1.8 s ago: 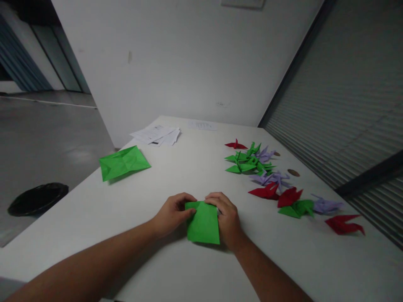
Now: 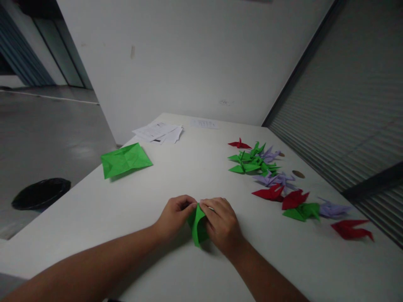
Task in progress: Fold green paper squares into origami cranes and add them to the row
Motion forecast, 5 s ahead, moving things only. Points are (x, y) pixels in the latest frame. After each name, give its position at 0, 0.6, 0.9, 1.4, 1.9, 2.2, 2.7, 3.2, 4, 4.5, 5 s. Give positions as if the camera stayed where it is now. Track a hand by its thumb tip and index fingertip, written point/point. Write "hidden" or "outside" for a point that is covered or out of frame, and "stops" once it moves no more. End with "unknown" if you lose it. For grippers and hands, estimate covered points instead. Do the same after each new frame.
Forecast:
green origami paper: (199, 224) (192, 211) (193, 210) (196, 208) (200, 212) (200, 216) (198, 229) (199, 230) (204, 239) (210, 227) (205, 224)
left hand: (199, 204)/(198, 209) (192, 195)/(190, 199) (190, 194)/(189, 197) (189, 193)/(187, 196) (192, 196)/(191, 199) (193, 195)/(192, 197) (197, 215)/(195, 212) (196, 217)/(196, 213) (199, 228)/(197, 228) (201, 222)/(201, 219) (198, 218)/(193, 221)
right hand: (206, 212)/(195, 205) (198, 217)/(192, 196) (194, 219)/(188, 198) (209, 209)/(202, 195) (208, 203)/(207, 207) (209, 206)/(208, 210) (205, 214)/(204, 215) (208, 212)/(207, 215) (207, 212)/(206, 219) (214, 203)/(214, 209) (219, 199)/(211, 203)

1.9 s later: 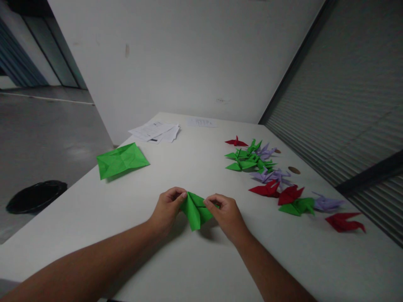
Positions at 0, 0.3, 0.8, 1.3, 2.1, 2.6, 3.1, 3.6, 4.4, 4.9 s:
green origami paper: (196, 210) (197, 213) (195, 226) (196, 227) (201, 236) (207, 224) (202, 221) (197, 227) (188, 222) (195, 216)
left hand: (189, 194)/(187, 197) (189, 193)/(189, 194) (194, 213)/(192, 210) (193, 214)/(193, 211) (196, 225)/(194, 225) (197, 219)/(197, 217) (195, 215)/(191, 219) (194, 214)/(192, 214) (192, 203)/(186, 198) (197, 208)/(194, 196)
right hand: (204, 200)/(204, 205) (205, 203)/(205, 207) (202, 211)/(201, 213) (205, 210)/(204, 213) (203, 209)/(203, 216) (210, 200)/(211, 206) (216, 196)/(208, 200) (205, 214)/(204, 214) (206, 225)/(208, 229) (201, 213)/(203, 208)

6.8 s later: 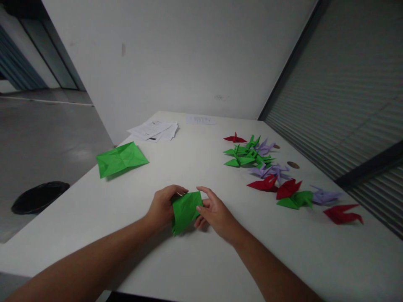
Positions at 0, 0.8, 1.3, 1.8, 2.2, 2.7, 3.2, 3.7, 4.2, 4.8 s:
green origami paper: (186, 211) (188, 211) (186, 213) (188, 215) (189, 214) (190, 212) (195, 212) (198, 213) stops
left hand: (185, 203)/(186, 196) (187, 203)/(184, 200) (184, 206)/(189, 201) (187, 205)/(189, 201) (186, 205)/(187, 203) (185, 203)/(187, 201) (188, 200)/(189, 198) (192, 205)/(192, 198) (192, 206)/(191, 198) (195, 208)/(195, 198)
right hand: (194, 206)/(195, 191) (194, 206)/(198, 198) (194, 207)/(193, 200) (196, 207)/(196, 206) (195, 208)/(195, 198) (193, 207)/(197, 197) (197, 204)/(200, 198) (194, 211)/(201, 199) (197, 208)/(203, 197) (194, 209)/(200, 200)

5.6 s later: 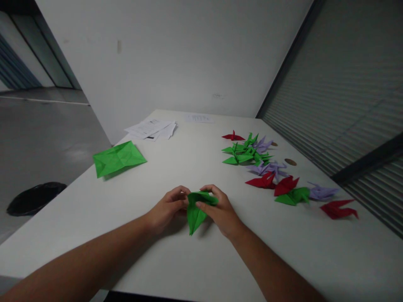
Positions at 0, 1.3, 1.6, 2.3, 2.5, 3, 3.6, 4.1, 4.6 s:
green origami paper: (198, 210) (200, 203) (195, 193) (198, 195) (198, 196) (193, 196) (189, 189) stops
left hand: (192, 202)/(190, 198) (197, 209)/(192, 197) (192, 202)/(185, 188) (194, 206)/(187, 179) (196, 210)/(191, 193) (190, 197)/(185, 186) (187, 193)/(179, 183) (191, 203)/(184, 178) (190, 198)/(185, 186)
right hand: (197, 203)/(201, 193) (196, 206)/(208, 186) (199, 200)/(212, 194) (196, 202)/(208, 194) (195, 203)/(211, 194) (192, 202)/(205, 195) (193, 205)/(192, 204) (201, 201)/(199, 204) (198, 203)/(200, 207)

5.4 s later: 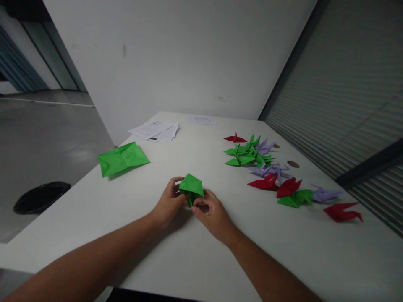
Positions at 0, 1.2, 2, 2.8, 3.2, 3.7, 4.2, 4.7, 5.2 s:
green origami paper: (191, 188) (194, 208) (188, 206) (191, 215) (191, 212) (191, 213) (197, 205) (201, 200) (207, 202)
left hand: (190, 195)/(186, 180) (192, 197)/(191, 202) (187, 196)/(187, 193) (188, 202)/(189, 200) (187, 202)/(187, 201) (187, 201)/(187, 200) (189, 202)/(196, 195) (191, 200)/(196, 194) (191, 202)/(204, 192)
right hand: (194, 207)/(195, 207) (202, 198)/(204, 203) (201, 211)/(196, 200) (193, 218)/(194, 195) (192, 220)/(192, 197) (196, 219)/(192, 197) (194, 216)/(195, 192) (202, 200)/(202, 188) (208, 193)/(205, 187)

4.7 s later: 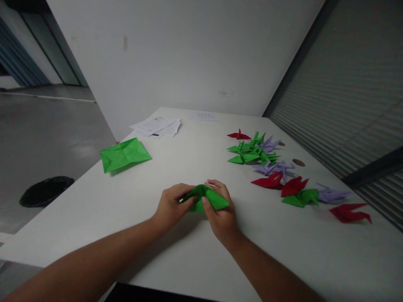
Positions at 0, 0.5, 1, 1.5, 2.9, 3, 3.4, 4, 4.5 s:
green origami paper: (205, 198) (210, 200) (212, 199) (210, 203) (205, 206) (204, 206) (205, 204) (206, 206) (208, 206)
left hand: (194, 198)/(199, 192) (194, 200)/(207, 190) (201, 206)/(210, 190) (200, 201)/(206, 193) (205, 204)/(204, 202) (206, 209)/(205, 202) (207, 219)/(204, 206) (206, 205)/(202, 207) (208, 211)/(198, 212)
right hand: (206, 198)/(205, 186) (211, 191)/(208, 185) (213, 191)/(210, 184) (213, 191)/(210, 186) (214, 187)/(215, 192) (210, 188)/(212, 194) (213, 186)/(213, 191) (205, 190)/(209, 192) (208, 190)/(212, 193)

